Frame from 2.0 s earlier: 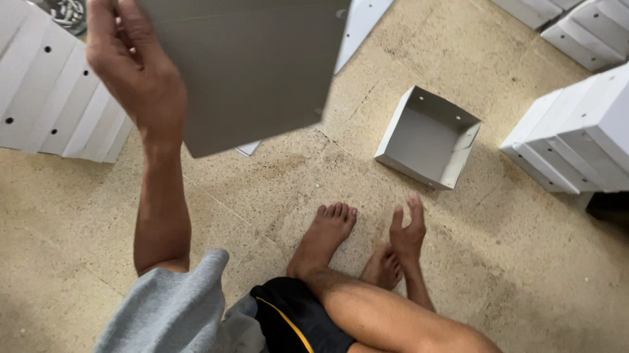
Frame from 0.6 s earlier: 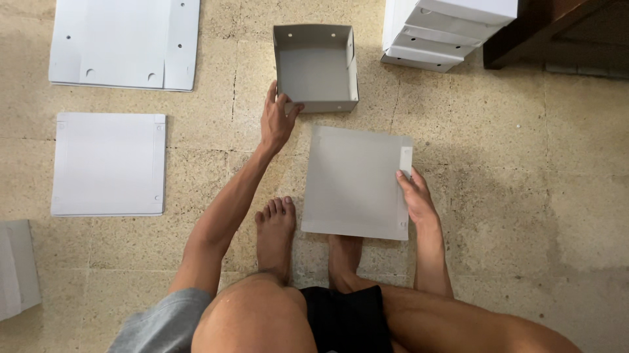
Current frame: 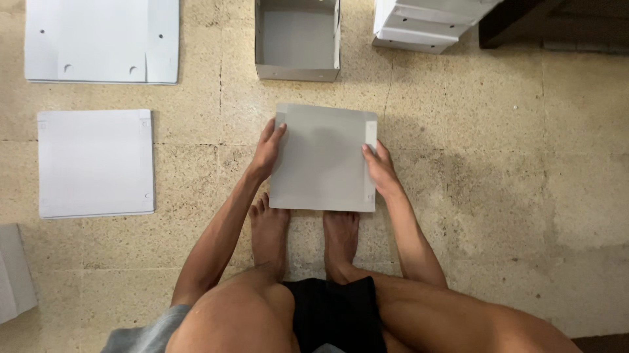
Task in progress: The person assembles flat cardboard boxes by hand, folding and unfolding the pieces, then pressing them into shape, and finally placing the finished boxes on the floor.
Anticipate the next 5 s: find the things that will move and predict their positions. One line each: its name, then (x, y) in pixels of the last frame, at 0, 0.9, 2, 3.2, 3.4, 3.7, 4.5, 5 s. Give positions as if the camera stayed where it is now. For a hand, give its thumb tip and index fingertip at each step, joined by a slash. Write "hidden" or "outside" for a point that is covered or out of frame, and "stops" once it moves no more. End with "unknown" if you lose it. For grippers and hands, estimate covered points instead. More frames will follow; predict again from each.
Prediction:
grey cardboard lid sheet: (323, 158) (314, 156) (311, 156) (297, 151) stops
left hand: (293, 117)/(279, 113) (353, 110)/(361, 100) (349, 116)/(343, 110) (341, 118)/(341, 116) (343, 119)/(341, 117) (342, 118)/(340, 116) (342, 122)/(340, 123) (341, 118)/(340, 117)
right hand: (358, 138)/(366, 131) (360, 128)/(359, 129) (358, 123)/(354, 123) (342, 116)/(339, 115) stops

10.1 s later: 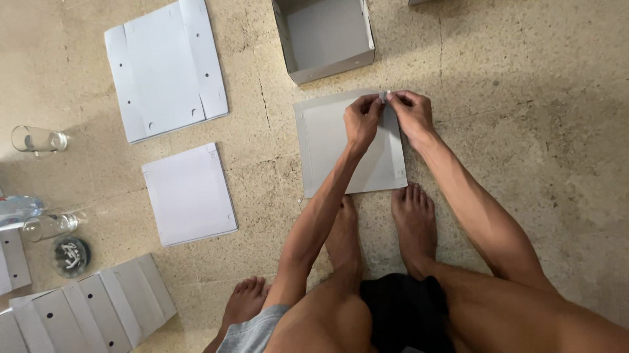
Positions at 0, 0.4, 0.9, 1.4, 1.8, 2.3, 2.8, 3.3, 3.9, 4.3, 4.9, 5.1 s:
grey cardboard lid sheet: (349, 144) (349, 143) (349, 141) (347, 136) (347, 136) (343, 135) (343, 139) (344, 139) (342, 140) (344, 137) (342, 136) (340, 128)
left hand: (380, 100)/(382, 97) (382, 99)/(383, 96) (384, 97)/(383, 98) (382, 94)/(381, 93) (379, 91)/(378, 89) (379, 92)/(378, 90) (382, 93)/(383, 94) (379, 94)/(379, 90) (383, 94)/(383, 97) (378, 93)/(378, 89) (381, 93)/(381, 94) (380, 88)/(382, 87)
right hand: (385, 94)/(385, 95) (388, 94)/(386, 94) (389, 92)/(386, 95) (382, 87)/(382, 86) (388, 83)/(388, 84) (383, 84)/(382, 84) (381, 83)/(380, 86) (382, 91)/(381, 89) (380, 88)/(378, 88) (379, 88)/(380, 85) stops

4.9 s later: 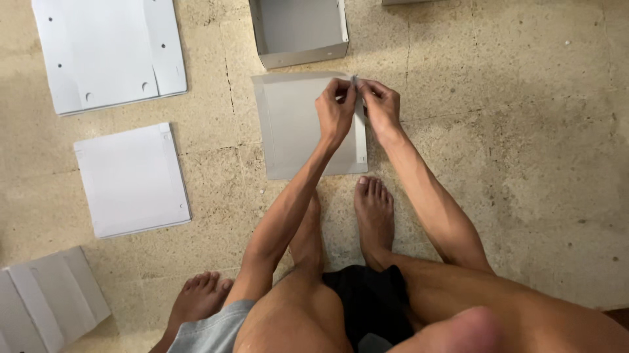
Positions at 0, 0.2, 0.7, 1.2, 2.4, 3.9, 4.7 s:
grey cardboard lid sheet: (311, 126) (309, 117) (307, 114) (305, 115) (311, 124) (310, 116) (307, 111)
left hand: (354, 85)/(353, 87) (353, 80)/(354, 79) (355, 83)/(356, 80) (357, 85)/(357, 81) (356, 94)/(357, 92) (354, 87)/(358, 85) (354, 83)/(360, 75)

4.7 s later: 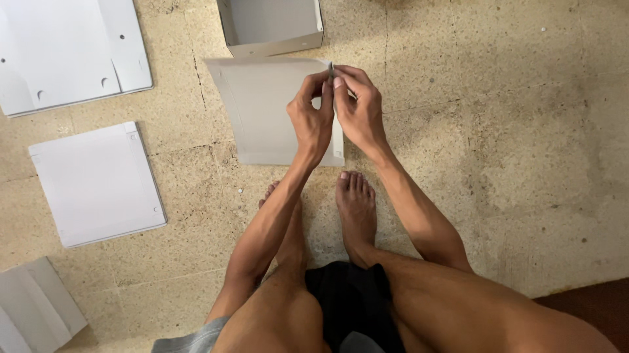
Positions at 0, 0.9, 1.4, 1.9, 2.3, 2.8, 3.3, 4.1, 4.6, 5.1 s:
grey cardboard lid sheet: (280, 112) (271, 103) (261, 128) (261, 110) (262, 102) (259, 122) (269, 116) (269, 119) stops
left hand: (328, 81)/(334, 73) (315, 88)/(317, 87) (315, 130)/(316, 121) (303, 148)/(303, 144) (303, 149)/(300, 149) (310, 153)/(308, 150) (303, 163)/(305, 156) (301, 155)/(295, 158) (303, 148)/(292, 157) (300, 145)/(290, 155)
right hand: (337, 80)/(329, 70) (342, 110)/(327, 84) (319, 132)/(309, 111) (311, 149)/(307, 133) (311, 146)/(308, 141) (316, 149)/(315, 140) (321, 157)/(322, 152) (321, 155)/(323, 153) (321, 153)/(321, 150) (322, 148)/(320, 132)

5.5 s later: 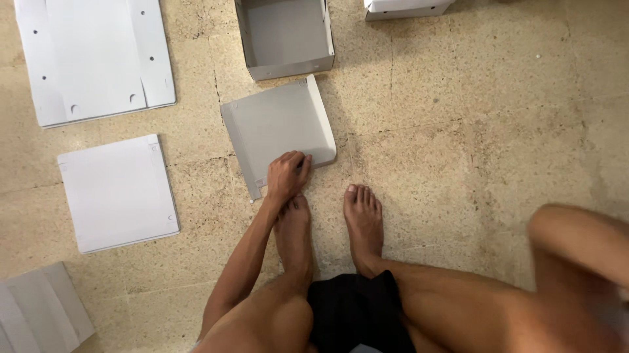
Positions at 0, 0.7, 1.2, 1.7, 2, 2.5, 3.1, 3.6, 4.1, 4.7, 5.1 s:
grey cardboard lid sheet: (279, 132) (277, 134) (275, 133) (274, 136) (272, 134) (274, 132) (273, 135) (282, 145) (286, 146) (287, 146) (282, 139)
left hand: (310, 157)/(302, 168) (308, 158)/(301, 167) (307, 157)/(299, 167) (307, 158)/(299, 167) (302, 158)/(299, 165) (245, 185)/(227, 180) (245, 186)/(233, 178) (294, 116)/(294, 109) (316, 101)/(314, 100) (316, 101)/(321, 101) (324, 109)/(331, 112)
right hand: (374, 211)/(371, 199) (366, 203)/(366, 187) (394, 178)/(392, 167) (384, 157)/(378, 142) (383, 157)/(374, 144) (333, 173)/(328, 150) (328, 165)/(329, 163) (334, 150)/(337, 135) (327, 101)/(325, 99) (326, 106)/(330, 108) (331, 123)/(332, 123)

